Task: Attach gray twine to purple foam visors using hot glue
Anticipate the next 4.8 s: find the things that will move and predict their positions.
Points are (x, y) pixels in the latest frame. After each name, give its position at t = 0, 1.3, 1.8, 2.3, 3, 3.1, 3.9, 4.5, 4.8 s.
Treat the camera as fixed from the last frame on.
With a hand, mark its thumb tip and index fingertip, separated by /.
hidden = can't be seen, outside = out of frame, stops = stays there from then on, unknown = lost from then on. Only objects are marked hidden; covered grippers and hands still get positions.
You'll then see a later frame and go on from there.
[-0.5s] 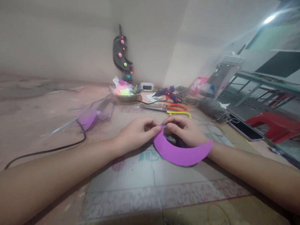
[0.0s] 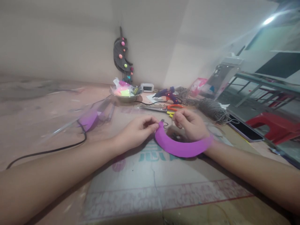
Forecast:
purple foam crescent: (180, 149) (157, 156) (155, 150) (159, 146) (158, 150) (157, 151) (155, 147) stops
gray twine strand: (165, 124) (162, 129) (162, 123) (163, 121) (162, 124) (162, 125) (160, 123) (162, 128) (161, 129)
left hand: (160, 125)/(160, 129) (161, 129)/(158, 134) (158, 123)/(154, 129) (152, 115)/(154, 114) (155, 118)/(155, 122) (155, 118)/(156, 123) (159, 126)/(159, 131) (157, 121)/(152, 131) (158, 123)/(154, 131)
right hand: (173, 114)/(172, 121) (161, 128)/(168, 129) (165, 123)/(167, 128) (168, 122)/(170, 128) (167, 127)/(169, 131) (167, 127)/(169, 132) (164, 123)/(166, 129) (182, 104)/(182, 103) (179, 102)/(179, 95)

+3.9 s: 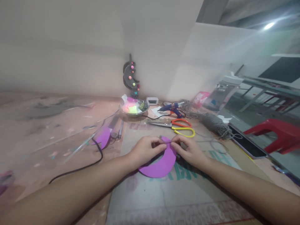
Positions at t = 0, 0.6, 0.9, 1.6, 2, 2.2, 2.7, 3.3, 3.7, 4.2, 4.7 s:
purple foam crescent: (164, 167) (163, 164) (163, 165) (163, 166) (163, 167) (163, 167) (160, 162) (163, 164) (165, 164) (166, 155) (159, 156)
gray twine strand: (167, 142) (169, 148) (169, 150) (169, 150) (169, 153) (168, 153) (164, 151) (165, 154) (168, 153) (167, 152) (162, 151)
blue hot glue gun: (172, 108) (172, 108) (172, 108) (184, 101) (189, 129) (190, 135) (187, 139) (189, 132) (185, 137) (185, 138) (188, 138)
left hand: (166, 146)/(166, 150) (164, 142)/(160, 150) (166, 144)/(162, 151) (165, 144)/(161, 150) (164, 144)/(159, 152) (164, 144)/(160, 152) (159, 141)/(157, 147) (163, 145)/(161, 149) (163, 144)/(163, 147) (166, 146)/(163, 149) (161, 143)/(158, 148)
right hand: (171, 143)/(173, 148) (187, 123)/(186, 121) (183, 117)/(183, 110) (179, 107)/(179, 111) (181, 135)/(179, 136) (181, 140)/(181, 140) (180, 144)/(182, 145) (179, 138)/(179, 139) (173, 143)/(175, 142) (174, 143)/(176, 142) (179, 142)/(182, 143)

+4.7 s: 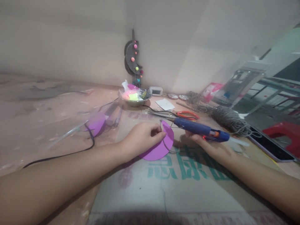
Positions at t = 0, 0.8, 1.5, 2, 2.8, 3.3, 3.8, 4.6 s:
right hand: (187, 134)/(190, 136) (183, 135)/(186, 135) (182, 134)/(185, 135) (182, 134)/(184, 135) (184, 134)/(183, 131) (186, 134)/(186, 132) (185, 133)/(187, 134) (187, 132)/(190, 135)

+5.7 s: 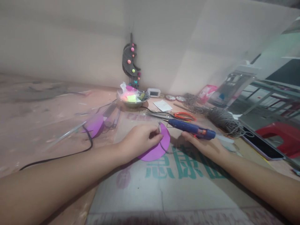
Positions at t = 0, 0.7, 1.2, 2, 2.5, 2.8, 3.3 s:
gray twine strand: (162, 146) (164, 148) (163, 146) (164, 147) (163, 144) (162, 139) (163, 136)
blue hot glue gun: (190, 128) (199, 90) (174, 98) stops
left hand: (161, 136)/(155, 141) (162, 138)/(157, 143) (162, 137)/(157, 142) (162, 135)/(157, 142) (163, 133)/(157, 141) (158, 129)/(158, 136) (161, 132)/(160, 140)
right hand: (181, 132)/(185, 135) (186, 101)/(188, 97) (171, 103)/(174, 104) unknown

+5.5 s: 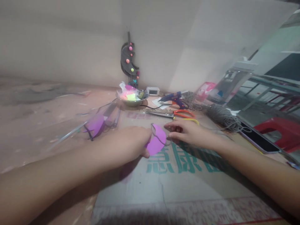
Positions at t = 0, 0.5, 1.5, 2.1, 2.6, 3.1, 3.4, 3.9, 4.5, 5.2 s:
purple foam crescent: (156, 145) (156, 145) (152, 148) (153, 151) (153, 151) (155, 157) (156, 157) (157, 161) (158, 167) (158, 168)
gray twine strand: (157, 137) (158, 137) (156, 135) (157, 136) (162, 137) (160, 134) (166, 132) (164, 128) (165, 132) (166, 133)
left hand: (147, 152)/(145, 145) (148, 155)/(143, 145) (152, 124)/(154, 124) (156, 120)/(156, 123) (162, 128)/(158, 133) (158, 133)/(156, 137) (162, 132)/(157, 138) (165, 136)/(158, 141) (166, 142)/(162, 146) (167, 144)/(163, 148)
right hand: (167, 135)/(164, 129) (163, 131)/(158, 127) (163, 137)/(163, 138) (162, 131)/(162, 131) (166, 127)/(167, 133) (161, 141)/(165, 134) (168, 129)/(167, 129) (167, 126)/(165, 125) (166, 127)/(166, 130) (167, 127)/(166, 130)

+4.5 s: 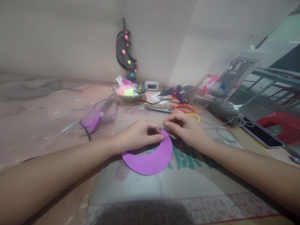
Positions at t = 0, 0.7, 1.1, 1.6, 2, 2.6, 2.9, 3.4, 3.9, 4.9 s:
purple foam crescent: (156, 163) (156, 164) (157, 153) (161, 151) (160, 150) (160, 152) (161, 149) (160, 151) (159, 157) (159, 161)
gray twine strand: (164, 128) (164, 129) (167, 118) (163, 118) (163, 118) (162, 117) (164, 116) (163, 118) (163, 121) (162, 126)
left hand: (164, 138)/(160, 142) (165, 140)/(161, 144) (164, 128)/(158, 135) (158, 117)/(158, 118) (159, 118)/(157, 125) (157, 120)/(155, 125) (145, 114)/(144, 121) (158, 117)/(158, 119) (160, 123)/(159, 130) (161, 126)/(160, 132)
right hand: (165, 122)/(165, 126) (165, 122)/(165, 126) (169, 119)/(170, 120) (167, 122)/(172, 130) (168, 122)/(172, 130) (167, 123)/(171, 131) (169, 122)/(172, 129) (167, 123)/(170, 131) (169, 122)/(166, 116) (165, 123)/(166, 126)

